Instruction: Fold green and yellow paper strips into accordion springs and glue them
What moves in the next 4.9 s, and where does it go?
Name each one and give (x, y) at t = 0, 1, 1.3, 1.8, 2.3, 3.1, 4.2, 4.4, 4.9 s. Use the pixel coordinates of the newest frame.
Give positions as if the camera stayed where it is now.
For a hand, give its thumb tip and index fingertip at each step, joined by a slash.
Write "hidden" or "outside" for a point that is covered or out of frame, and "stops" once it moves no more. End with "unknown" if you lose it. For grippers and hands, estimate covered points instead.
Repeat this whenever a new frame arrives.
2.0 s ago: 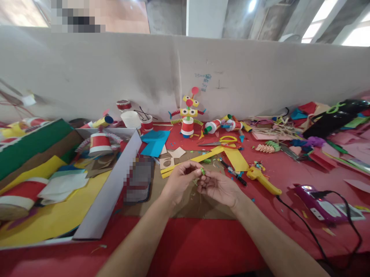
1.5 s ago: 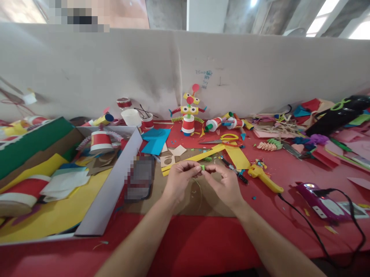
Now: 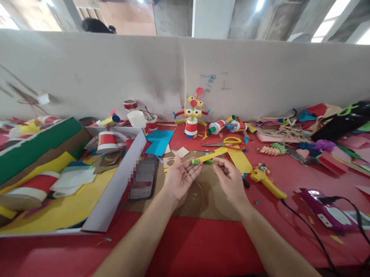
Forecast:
green paper accordion spring: (197, 162) (205, 170) (204, 169) (205, 171) (203, 167) stops
left hand: (179, 155)/(194, 159) (200, 163)/(206, 168) (202, 166)/(206, 165) (204, 168)/(206, 168) (200, 164)/(202, 167) (201, 169)/(199, 160) (204, 167)/(202, 168) (204, 169)/(201, 168) (205, 170)/(200, 165)
right hand: (215, 166)/(213, 159) (207, 172)/(203, 168) (206, 174)/(205, 165) (204, 178)/(204, 164) (204, 180)/(204, 163) (208, 173)/(207, 161) (208, 173)/(204, 163) (209, 173)/(204, 163) (208, 174)/(211, 159)

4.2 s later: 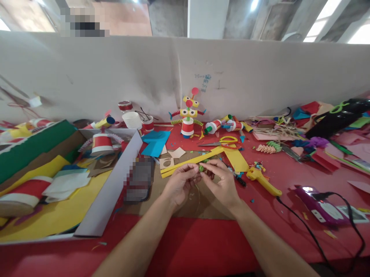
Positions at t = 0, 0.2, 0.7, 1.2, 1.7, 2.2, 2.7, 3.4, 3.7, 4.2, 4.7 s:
yellow hot glue gun: (261, 179) (261, 179) (261, 179) (261, 179) (257, 177) (263, 176) (251, 196) (240, 193) (239, 192) stops
left hand: (200, 168)/(198, 168) (200, 169)/(197, 168) (200, 170)/(195, 165) (197, 167)/(196, 159) (196, 167)/(195, 159) (198, 169)/(196, 160) (202, 172)/(198, 162) stops
right hand: (204, 173)/(200, 164) (204, 173)/(199, 163) (204, 174)/(206, 159) (223, 166)/(219, 162) (262, 186)/(260, 176) (266, 182)/(266, 174) (243, 204)/(234, 205) (231, 202)/(228, 205) (230, 201)/(227, 203) (229, 201)/(227, 202) (228, 201)/(228, 207)

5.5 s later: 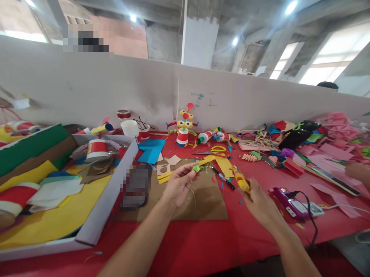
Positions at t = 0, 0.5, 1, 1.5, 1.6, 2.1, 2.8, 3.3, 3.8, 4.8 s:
left hand: (196, 172)/(195, 164) (193, 169)/(193, 166) (195, 169)/(196, 168) (195, 169)/(194, 171) (194, 169)/(194, 171) (194, 170)/(195, 173) (194, 170)/(193, 171) (194, 170)/(192, 168) (193, 169)/(192, 168) (189, 171)/(189, 162)
right hand: (242, 190)/(243, 187) (210, 172)/(206, 164) (199, 173)/(198, 169) (199, 173)/(197, 172) (198, 174)/(197, 172) (196, 173)/(195, 174) (193, 176)/(193, 168) (199, 172)/(196, 171) (198, 173)/(196, 172) (199, 172)/(198, 164)

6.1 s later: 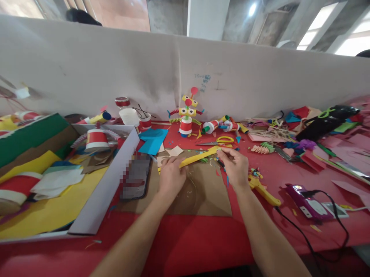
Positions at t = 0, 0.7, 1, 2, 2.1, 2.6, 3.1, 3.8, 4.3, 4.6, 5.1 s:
green paper accordion spring: (200, 162) (203, 160) (202, 158) (200, 154) stops
green paper accordion spring: (203, 160) (203, 155) (201, 155) (193, 153) stops
long yellow paper strip: (195, 158) (168, 125) (153, 123) (162, 124) (160, 124) (175, 124) (195, 139) (199, 146) (165, 146) (155, 152) (161, 155)
long yellow paper strip: (194, 160) (173, 128) (161, 125) (164, 127) (162, 126) (179, 127) (200, 143) (212, 151) (235, 149) (234, 144) (234, 136)
left hand: (187, 167)/(187, 160) (174, 156)/(175, 154) (168, 154)/(167, 152) (170, 156)/(168, 152) (169, 155)/(167, 151) (176, 154)/(177, 151) (189, 161)/(190, 160) (198, 167)/(197, 169) (192, 159)/(184, 154) (186, 158)/(183, 158) (197, 168)/(192, 163)
right hand: (220, 151)/(218, 149) (208, 154)/(208, 152) (194, 149)/(192, 148) (205, 156)/(200, 146) (205, 155)/(200, 145) (190, 166)/(188, 167) (209, 164)/(205, 159) (205, 160)/(200, 161) (223, 150)/(221, 153) (212, 156)/(213, 154) (202, 162)/(205, 156)

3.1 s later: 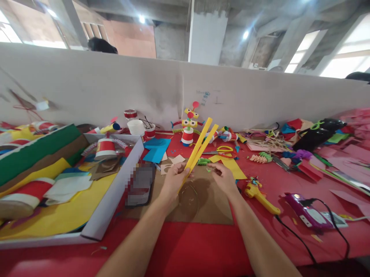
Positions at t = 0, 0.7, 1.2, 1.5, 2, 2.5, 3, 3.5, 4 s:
long yellow paper strip: (197, 148) (201, 154) (170, 154) (162, 160) (167, 162) (169, 155) (171, 157) (169, 156) (164, 160)
long yellow paper strip: (202, 152) (212, 159) (233, 157) (232, 153) (232, 146) (226, 141) (225, 143) (238, 146) (246, 144)
left hand: (192, 169)/(192, 168) (200, 175)/(200, 176) (195, 167)/(187, 162) (189, 166)/(186, 166) (200, 175)/(194, 171) (201, 176)/(198, 172) (202, 178)/(199, 172) (200, 175)/(197, 174) (200, 174)/(198, 172)
right hand: (211, 172)/(207, 168) (206, 167)/(202, 168) (223, 159)/(222, 161) (213, 164)/(215, 162) (204, 170)/(207, 164) (203, 171)/(203, 169) (204, 171)/(204, 169) (209, 166)/(209, 168) (208, 169)/(206, 164)

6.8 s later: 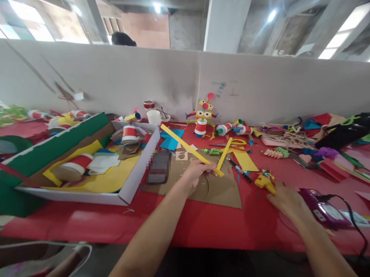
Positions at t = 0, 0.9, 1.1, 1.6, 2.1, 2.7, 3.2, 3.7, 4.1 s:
long yellow paper strip: (191, 150) (200, 152) (200, 153) (200, 152) (200, 153) (164, 140) (174, 143) (180, 147) (183, 148)
long yellow paper strip: (224, 155) (224, 155) (224, 155) (224, 155) (224, 155) (224, 155) (227, 153) (240, 127) (234, 131)
yellow hot glue gun: (267, 183) (247, 193) (247, 191) (248, 193) (245, 191) (273, 183) stops
left hand: (217, 167)/(216, 166) (219, 179)/(219, 177) (219, 180)/(219, 177) (219, 180)/(218, 178) (220, 180)/(219, 178) (203, 151)/(202, 152) (203, 155)/(202, 155) (206, 154)/(204, 156) (210, 156)/(208, 156)
right hand: (271, 191)/(272, 184) (244, 200)/(247, 210) (244, 198)/(247, 210) (244, 199)/(248, 210) (247, 196)/(249, 205) (236, 172)/(236, 169) (226, 166)/(228, 169) (220, 151)/(221, 153) (220, 153)/(220, 155)

